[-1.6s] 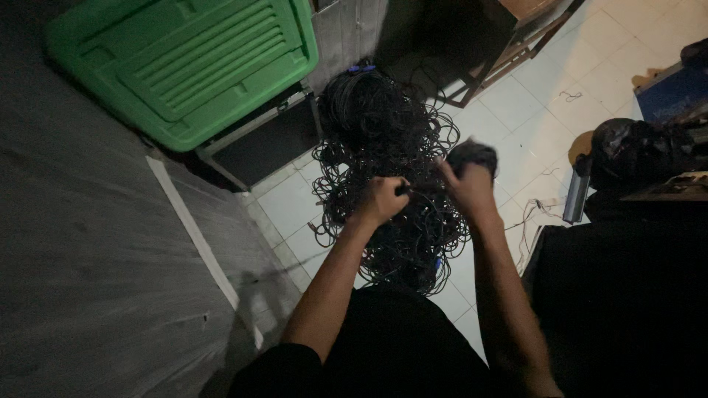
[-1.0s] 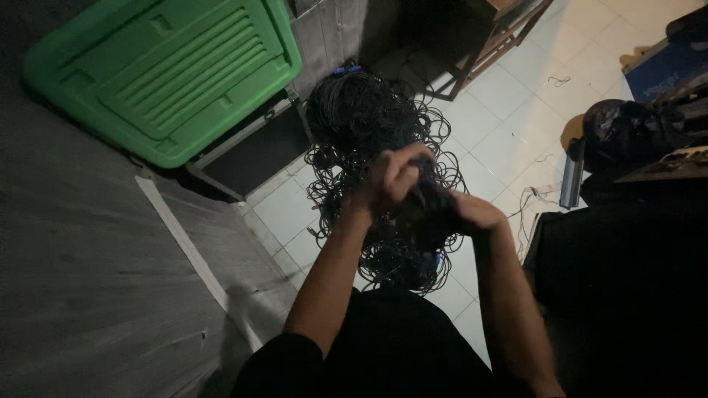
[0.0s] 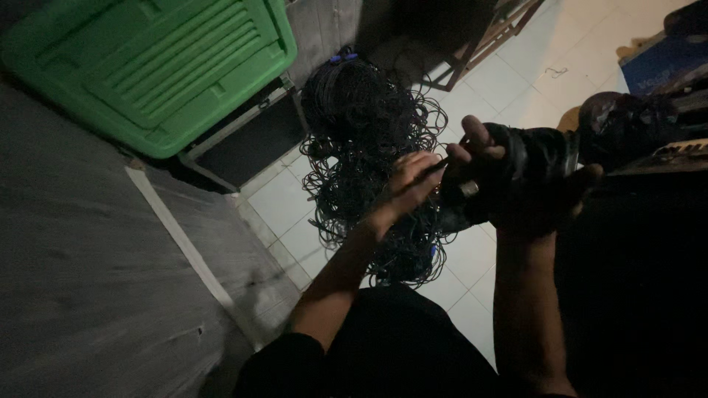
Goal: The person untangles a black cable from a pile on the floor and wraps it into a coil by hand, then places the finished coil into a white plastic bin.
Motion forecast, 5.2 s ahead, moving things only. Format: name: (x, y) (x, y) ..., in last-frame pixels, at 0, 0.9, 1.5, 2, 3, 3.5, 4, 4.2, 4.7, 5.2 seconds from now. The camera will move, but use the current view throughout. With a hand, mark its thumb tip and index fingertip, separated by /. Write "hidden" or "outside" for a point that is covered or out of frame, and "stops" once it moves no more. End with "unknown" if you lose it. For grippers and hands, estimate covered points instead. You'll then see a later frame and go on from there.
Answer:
black cable coil: (520, 171) (479, 146) (467, 199) (522, 168) (427, 211) (448, 175) (506, 162) (532, 125) (500, 121) (439, 194)
left hand: (442, 172)/(441, 166) (421, 145)/(405, 163) (451, 130)/(436, 150) (433, 173)/(441, 185) (434, 130)/(413, 149) (422, 123)/(422, 155) (406, 180)/(406, 185) (403, 172)/(393, 189) (426, 158)/(394, 181) (407, 117)/(379, 149)
right hand: (595, 177)/(498, 158) (462, 146)/(465, 168) (525, 174)/(465, 177) (582, 167)/(525, 148) (452, 185)/(427, 205) (495, 166)/(451, 169) (534, 199)/(518, 143) (513, 155)/(537, 123) (452, 122)/(471, 150) (462, 174)/(445, 177)

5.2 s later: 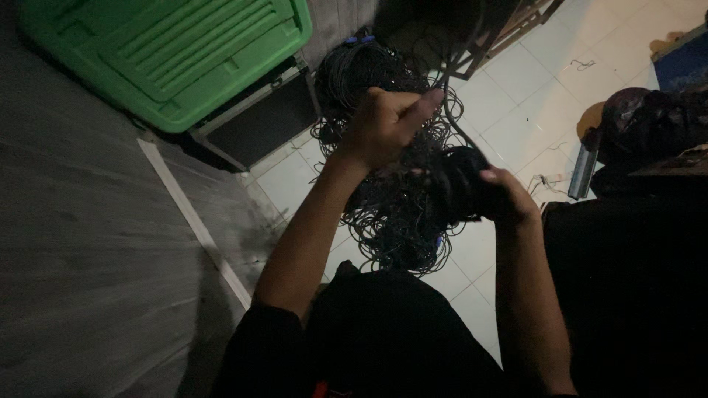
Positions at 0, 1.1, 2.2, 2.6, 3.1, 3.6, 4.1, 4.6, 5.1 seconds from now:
black cable coil: (459, 185) (437, 210) (486, 119) (522, 156) (444, 193) (458, 197) (486, 224) (517, 166) (593, 163)
left hand: (434, 100)/(401, 134) (429, 121)/(400, 145) (420, 169)/(417, 145) (396, 166)/(399, 152) (409, 169)/(414, 149) (391, 141)/(394, 123) (381, 134)/(385, 106) (435, 157)/(431, 145) (415, 140)/(408, 118)
right hand: (484, 166)/(465, 167) (451, 200)/(444, 213) (435, 167)/(440, 134) (464, 176)/(492, 181) (459, 188)/(444, 186) (476, 193)/(470, 197) (513, 234)/(486, 213) (544, 168)/(539, 150) (613, 157)/(604, 143)

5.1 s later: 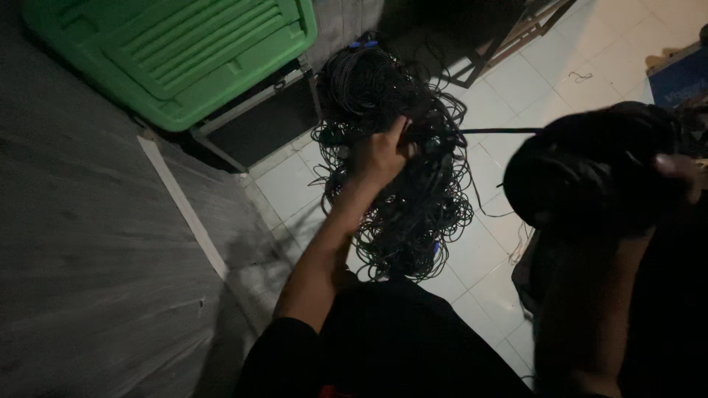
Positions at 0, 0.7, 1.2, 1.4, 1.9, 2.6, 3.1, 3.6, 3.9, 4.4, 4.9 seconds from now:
black cable coil: (586, 171) (576, 184) (556, 116) (552, 120) (550, 130) (547, 137) (462, 165) (466, 154) (479, 145) (445, 188) (476, 184)
left hand: (412, 143)/(407, 120) (419, 110)/(390, 128) (428, 92)/(409, 113) (411, 90)/(393, 114) (431, 154)/(434, 158) (439, 176)/(435, 165) (426, 152)/(414, 150) (410, 160)/(407, 168) (392, 147)/(392, 168) (338, 96)/(340, 124) (365, 140)/(326, 138)
right hand: (606, 166)/(598, 152) (606, 189)/(600, 174) (615, 117)/(569, 91) (629, 112)/(567, 89) (623, 119)/(560, 96) (574, 132)/(548, 123) (420, 182)/(432, 161) (428, 165)/(433, 161) (444, 163)/(452, 177) (427, 199)/(432, 194) (462, 187)/(464, 172)

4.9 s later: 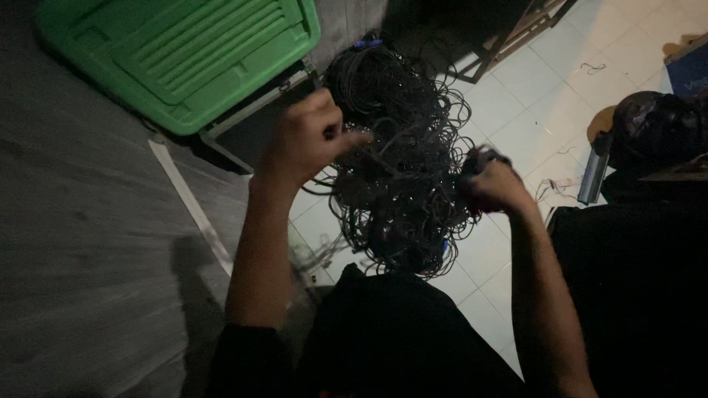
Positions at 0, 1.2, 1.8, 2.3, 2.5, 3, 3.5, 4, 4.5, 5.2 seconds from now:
black cable coil: (482, 179) (528, 165) (587, 106) (612, 104) (599, 127) (624, 150) (612, 205) (644, 114) (648, 109) (644, 77)
left hand: (368, 139)/(328, 139) (391, 124)/(396, 113) (379, 195)/(356, 195) (411, 208)/(410, 211) (440, 188)/(436, 191) (428, 157)/(424, 167) (423, 139)/(426, 140) (393, 170)/(400, 164) (354, 186)/(358, 189) (348, 185)/(351, 191)
right hand: (468, 182)/(470, 167) (541, 149)/(526, 151) (626, 100)/(580, 68) (660, 109)/(612, 71) (648, 110)/(597, 78) (651, 123)/(603, 96) (648, 132)/(601, 111) (681, 120)/(630, 98) (686, 110)/(639, 95) (655, 242)/(612, 225)

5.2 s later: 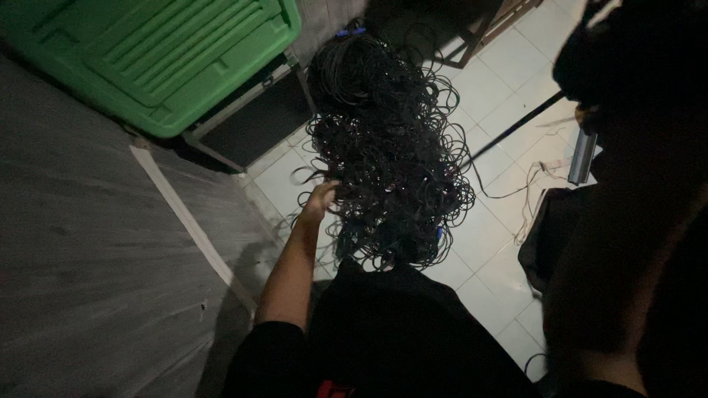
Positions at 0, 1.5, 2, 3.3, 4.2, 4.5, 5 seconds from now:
black cable coil: (631, 53) (557, 67) (467, 144) (551, 77) (462, 179) (473, 168) (481, 194)
left hand: (340, 176)/(344, 182) (427, 128)/(431, 139) (444, 120)/(433, 136) (405, 165)/(415, 149) (420, 161)/(422, 152) (411, 143)/(411, 150) (381, 96)/(379, 94)
right hand: (642, 225)/(599, 209) (571, 83)/(555, 47) (452, 154)/(454, 144) (502, 87)/(510, 84) (511, 145)/(474, 142) (536, 134)/(488, 128) (524, 172)/(488, 163)

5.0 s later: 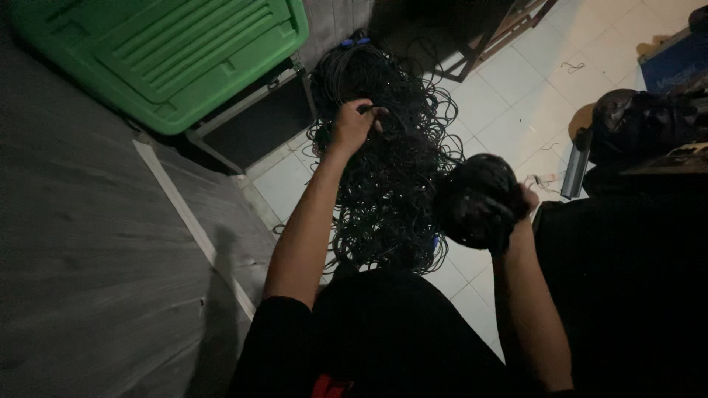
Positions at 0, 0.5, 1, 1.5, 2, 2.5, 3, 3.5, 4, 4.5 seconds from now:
black cable coil: (478, 202) (481, 231) (520, 151) (643, 132) outside (669, 99) (626, 65) (494, 159) (502, 182) (520, 185)
left hand: (382, 106)/(380, 104) (370, 105)/(363, 114) (429, 197)/(434, 181) (355, 161)/(355, 171) (288, 200)/(291, 211) (363, 158)/(349, 148) (491, 165)/(475, 169) (464, 119)/(450, 136) (465, 120)/(467, 128) (437, 103)/(453, 94)
right hand: (520, 182)/(485, 173) (526, 235)/(486, 203) (582, 141)/(535, 115) (648, 151)/(609, 117) (647, 202)/(615, 163) (635, 161)/(646, 99) (585, 80)/(634, 45) (485, 162)/(487, 141) (565, 169)/(514, 142) (584, 171)/(536, 148)

